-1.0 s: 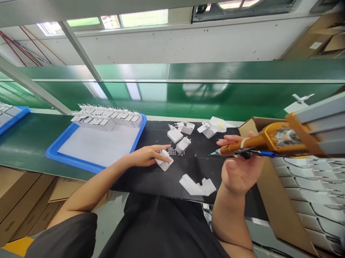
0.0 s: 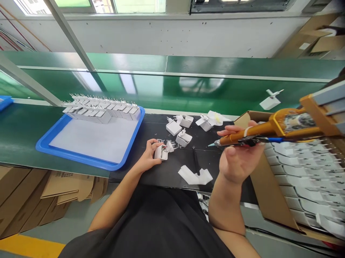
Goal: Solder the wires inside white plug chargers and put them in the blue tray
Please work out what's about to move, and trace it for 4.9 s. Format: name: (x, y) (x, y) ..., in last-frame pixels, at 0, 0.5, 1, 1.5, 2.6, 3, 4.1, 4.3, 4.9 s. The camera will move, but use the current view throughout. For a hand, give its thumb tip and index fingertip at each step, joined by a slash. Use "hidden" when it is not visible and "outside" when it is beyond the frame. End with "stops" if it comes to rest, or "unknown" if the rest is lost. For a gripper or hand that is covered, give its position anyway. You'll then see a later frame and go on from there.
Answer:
orange and grey dispensing gun: (280, 124) (276, 121) (266, 125) (269, 133) (273, 141) (274, 141) (281, 137) (282, 135) (280, 132)
white plug charger: (162, 149) (156, 150) (161, 151) (169, 153) (175, 153) (175, 153) (157, 157) (159, 158) (157, 152)
right hand: (225, 148)/(249, 126) (221, 146)/(245, 124) (205, 153)/(221, 123) (188, 159)/(206, 126) (178, 164)/(200, 134) (183, 161)/(199, 137) (207, 155)/(227, 131) (208, 154)/(229, 129) (212, 150)/(231, 127)

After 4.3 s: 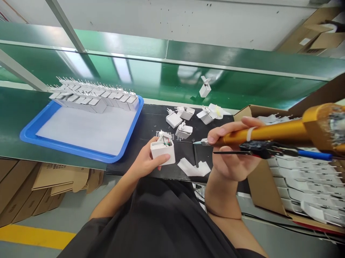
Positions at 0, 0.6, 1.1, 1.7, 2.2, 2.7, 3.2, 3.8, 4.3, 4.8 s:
orange and grey dispensing gun: (315, 129) (311, 126) (309, 124) (310, 125) (310, 125) (308, 126) (302, 128) (295, 129) (296, 126) (303, 123)
white plug charger: (163, 151) (158, 144) (160, 142) (161, 142) (160, 146) (162, 146) (152, 131) (147, 129) stops
white plug charger: (205, 90) (205, 90) (205, 90) (205, 90) (205, 90) (205, 90) (205, 90) (187, 73) (173, 60) (169, 153)
left hand: (171, 155)/(169, 145) (162, 151)/(160, 142) (162, 141)/(165, 136) (159, 144)/(165, 138) (165, 147)/(163, 141) (163, 149)/(160, 138) (156, 134)/(151, 127) (158, 82)/(145, 65) (157, 86)/(160, 70) (167, 163)/(171, 150)
right hand: (220, 148)/(247, 121) (223, 144)/(248, 119) (224, 144)/(249, 120) (227, 143)/(249, 120) (229, 142)/(252, 120) (230, 143)/(253, 121) (230, 143)/(251, 121) (242, 138)/(265, 115) (237, 135)/(267, 116) (237, 141)/(262, 118)

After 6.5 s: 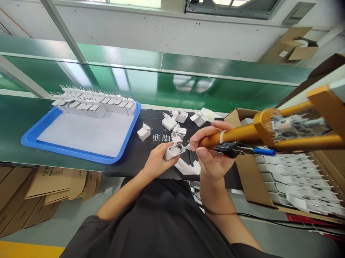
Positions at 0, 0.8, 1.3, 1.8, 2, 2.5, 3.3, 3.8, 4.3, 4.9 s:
orange and grey dispensing gun: (264, 128) (267, 130) (269, 130) (271, 133) (278, 135) (267, 117) (260, 102) stops
white plug charger: (174, 150) (178, 150) (178, 150) (177, 149) (171, 150) (164, 151) (165, 149) (165, 146) (167, 147) (169, 153)
left hand: (178, 157)/(176, 144) (184, 154)/(182, 149) (189, 156)/(183, 148) (185, 155)/(181, 146) (178, 157)/(174, 144) (169, 154)/(168, 146) (167, 157)/(165, 147) (171, 150)/(169, 143) (166, 149)/(169, 142) (170, 156)/(170, 150)
right hand: (194, 150)/(215, 125) (188, 156)/(210, 126) (191, 154)/(206, 127) (204, 164)/(211, 128) (211, 154)/(223, 129) (214, 135)/(232, 116) (216, 124)/(239, 105) (217, 125)/(239, 106) stops

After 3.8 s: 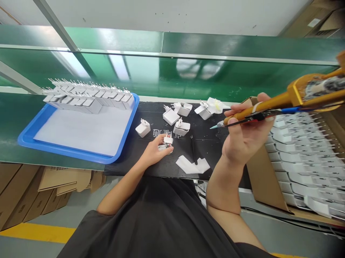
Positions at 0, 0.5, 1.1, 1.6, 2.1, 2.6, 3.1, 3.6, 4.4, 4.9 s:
orange and grey dispensing gun: (298, 93) (298, 93) (295, 93) (295, 95) (295, 95) (293, 96) (292, 97) (295, 99) (292, 102) (290, 102)
white plug charger: (166, 144) (167, 146) (170, 152) (174, 151) (174, 150) (174, 150) (150, 127) (142, 133) stops
white plug charger: (171, 117) (171, 117) (171, 117) (171, 117) (171, 117) (171, 117) (171, 117) (173, 115) (169, 136) (169, 147)
left hand: (173, 148)/(170, 139) (167, 147)/(171, 139) (171, 154)/(172, 148) (179, 151)/(172, 144) (178, 150)/(174, 146) (175, 150)/(173, 146) (156, 129)/(147, 116) (172, 117)/(169, 104) (168, 141)/(169, 133) (171, 151)/(170, 142)
right hand: (228, 122)/(261, 97) (228, 123)/(260, 98) (229, 122)/(260, 99) (231, 123)/(258, 103) (230, 124)/(262, 103) (231, 124)/(259, 105) (229, 124)/(263, 103) (236, 122)/(257, 109) (232, 125)/(257, 110) (226, 127)/(251, 108)

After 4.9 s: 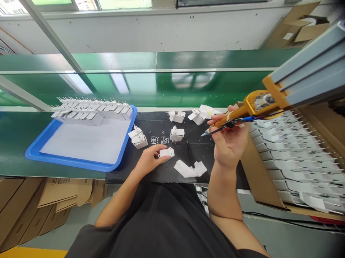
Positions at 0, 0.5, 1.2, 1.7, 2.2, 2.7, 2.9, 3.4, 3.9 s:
orange and grey dispensing gun: (253, 106) (252, 110) (255, 129) (257, 129) (254, 132) (255, 134) (256, 133) (269, 139) (260, 116)
white plug charger: (167, 153) (169, 153) (175, 151) (176, 151) (178, 151) (179, 151) (179, 152) (169, 150) (163, 158)
left hand: (168, 156)/(167, 148) (167, 157)/(169, 148) (178, 157)/(174, 145) (179, 158)/(175, 145) (184, 156)/(179, 146) (188, 157)/(181, 145) (188, 158)/(181, 145) (175, 155)/(169, 144) (169, 160)/(166, 150)
right hand: (211, 129)/(227, 113) (213, 137)/(226, 115) (190, 158)/(207, 130) (191, 154)/(208, 129) (183, 165)/(199, 133) (184, 162)/(197, 133) (184, 163)/(197, 133) (204, 159)/(216, 130) (209, 141)/(225, 115)

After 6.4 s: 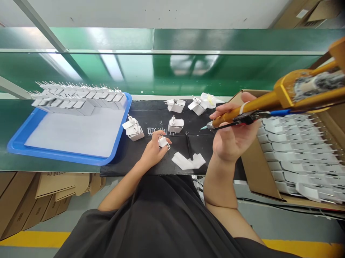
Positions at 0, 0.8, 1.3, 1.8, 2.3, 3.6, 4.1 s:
orange and grey dispensing gun: (286, 91) (284, 94) (284, 95) (280, 97) (277, 99) (271, 103) (272, 104)
white plug charger: (164, 143) (164, 148) (166, 148) (143, 134) (142, 133) hidden hidden
left hand: (165, 146)/(166, 135) (168, 151)/(168, 143) (168, 149)/(166, 143) (148, 139)/(137, 120) (148, 139)/(138, 116) (116, 108)/(94, 87) (171, 133)/(179, 127)
right hand: (224, 127)/(243, 99) (225, 129)/(244, 101) (224, 128)/(247, 100) (220, 126)/(244, 101) (218, 127)/(244, 101) (221, 127)/(245, 104) (223, 127)/(235, 115)

